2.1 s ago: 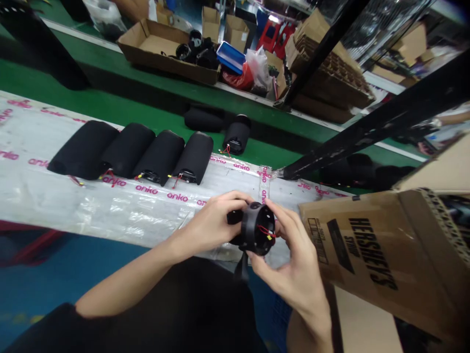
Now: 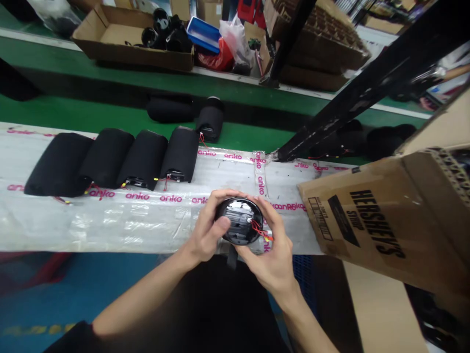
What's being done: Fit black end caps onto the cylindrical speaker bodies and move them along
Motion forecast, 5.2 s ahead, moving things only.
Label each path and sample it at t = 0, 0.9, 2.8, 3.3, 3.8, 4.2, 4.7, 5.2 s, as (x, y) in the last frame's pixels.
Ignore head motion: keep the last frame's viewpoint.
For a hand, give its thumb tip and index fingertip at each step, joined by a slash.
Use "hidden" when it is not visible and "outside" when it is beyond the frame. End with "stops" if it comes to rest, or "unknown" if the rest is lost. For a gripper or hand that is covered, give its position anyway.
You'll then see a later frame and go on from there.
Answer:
black cylindrical speaker body: (231, 222) (230, 223) (225, 218) (222, 125) (212, 83) (206, 84) stops
black end cap with strap: (240, 221) (237, 221) (241, 221) (245, 112) (214, 62) (206, 49) stops
black cylindrical speaker body: (170, 109) (170, 109) (170, 109) (145, 100) (84, 136) (102, 148) stops
black cylindrical speaker body: (211, 119) (211, 119) (211, 119) (211, 119) (211, 119) (154, 102) hidden (235, 203)
left hand: (225, 215)/(237, 195) (224, 207)/(231, 203) (209, 162)/(221, 153) (152, 117)/(142, 86) (94, 131)/(62, 100) (109, 139)/(85, 115) (119, 171)/outside (236, 228)/(213, 179)
right hand: (236, 234)/(258, 196) (255, 232)/(259, 211) (245, 240)/(259, 202) (219, 146)/(228, 132) (216, 100)/(222, 99) (176, 107)/(184, 109) (174, 129)/(134, 43) (269, 226)/(284, 185)

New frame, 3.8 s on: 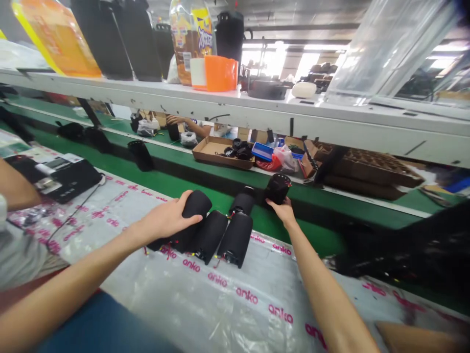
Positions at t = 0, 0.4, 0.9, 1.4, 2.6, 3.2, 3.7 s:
black cylindrical speaker body: (276, 191) (283, 201) stops
black cylindrical speaker body: (191, 212) (196, 221) (216, 233) stops
black cylindrical speaker body: (243, 202) (240, 202) (255, 205) (273, 294) (296, 338) (290, 328) (290, 330)
left hand: (202, 213)/(190, 190) (206, 219)/(196, 198) (238, 267)/(229, 208) outside/(271, 275) (307, 348)/(311, 309) (309, 310)/(310, 321) (317, 316)/(317, 332)
right hand: (273, 195)/(277, 194) (242, 196)/(246, 196) (262, 235)/(255, 191) outside/(365, 323) outside/(325, 333) outside/(321, 333) outside

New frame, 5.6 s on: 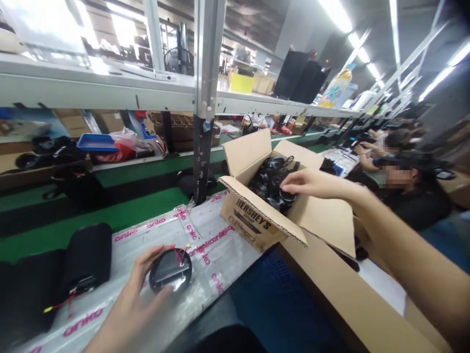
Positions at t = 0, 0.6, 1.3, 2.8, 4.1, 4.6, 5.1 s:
black cylindrical speaker body: (170, 274) (147, 273) (152, 272) (159, 269) (155, 273) stops
black end cap with strap: hidden hidden hidden (194, 251) (186, 252) (185, 250) (182, 253)
left hand: (170, 282)/(161, 249) (162, 276)/(140, 247) (160, 282)/(145, 243) (170, 253)/(167, 257) (164, 253)/(162, 254) (161, 260)/(169, 255) (166, 257)/(165, 255)

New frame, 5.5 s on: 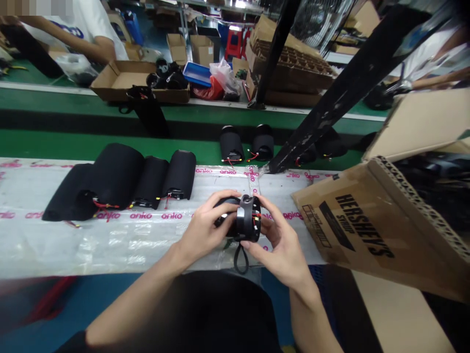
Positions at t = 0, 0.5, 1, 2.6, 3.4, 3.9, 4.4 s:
black cylindrical speaker body: (227, 217) (227, 219) (227, 215) (224, 223) (157, 166) (168, 100) (165, 114)
black end cap with strap: (248, 218) (232, 217) (230, 212) (227, 223) (130, 124) (153, 67) (153, 81)
black cylindrical speaker body: (231, 144) (231, 144) (231, 144) (231, 144) (216, 144) (206, 145) (255, 225)
left hand: (233, 213)/(241, 214) (213, 203)/(223, 194) (213, 203)/(224, 199) (221, 213)/(236, 195) (201, 194)/(188, 146) (181, 96)/(176, 92) (184, 137)/(171, 134)
right hand: (240, 241)/(254, 196) (219, 239)/(238, 199) (245, 223)/(253, 204) (237, 237)/(247, 212) unknown

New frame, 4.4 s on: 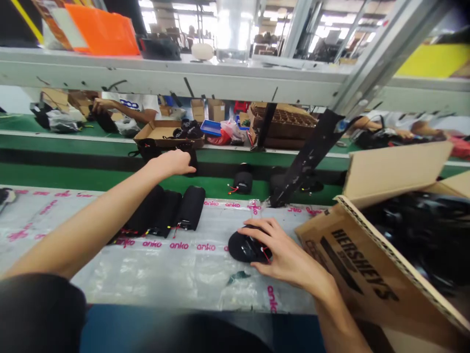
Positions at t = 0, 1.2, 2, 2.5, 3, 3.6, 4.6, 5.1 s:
black cylindrical speaker body: (188, 161) (175, 166) stops
black end cap with strap: (185, 146) (165, 154) stops
black cylindrical speaker body: (248, 246) (246, 249) (245, 253) (245, 252) (248, 260) (245, 258) (258, 253) (256, 258)
left hand: (199, 176)/(190, 174) (242, 265)/(237, 234) (239, 264)/(244, 258) (237, 261)/(236, 275) (249, 229)/(244, 238) (250, 234)/(248, 236) (227, 252)/(232, 266) (244, 267)/(237, 271)
right hand: (260, 259)/(240, 231) (249, 271)/(258, 239) (261, 278)/(251, 274) (266, 267)/(258, 273) (273, 238)/(270, 251) (262, 247)/(266, 259) unknown

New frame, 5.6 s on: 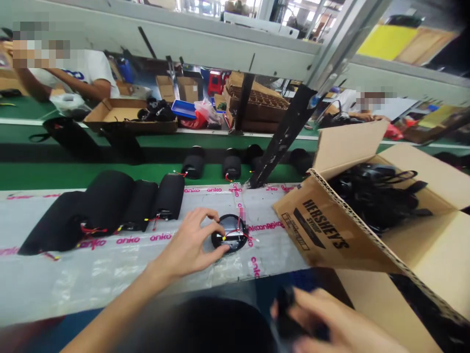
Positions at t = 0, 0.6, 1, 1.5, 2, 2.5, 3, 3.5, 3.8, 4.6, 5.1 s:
black cylindrical speaker body: (229, 233) (232, 232) (236, 231) (239, 233) (235, 232) (232, 232) (235, 233) (225, 236) (227, 235) stops
black end cap with strap: hidden (256, 241) (265, 233) (270, 227) (265, 228) (261, 231) (258, 232) (241, 234) (234, 234) stops
left hand: (225, 243)/(223, 238) (240, 232)/(243, 229) (251, 234)/(248, 231) (249, 227)/(252, 226) (246, 224)/(246, 221) (242, 230)/(239, 232) (245, 228)/(244, 227) (223, 224)/(232, 221) (224, 228)/(228, 215) (220, 228)/(221, 223) (221, 226)/(234, 218)

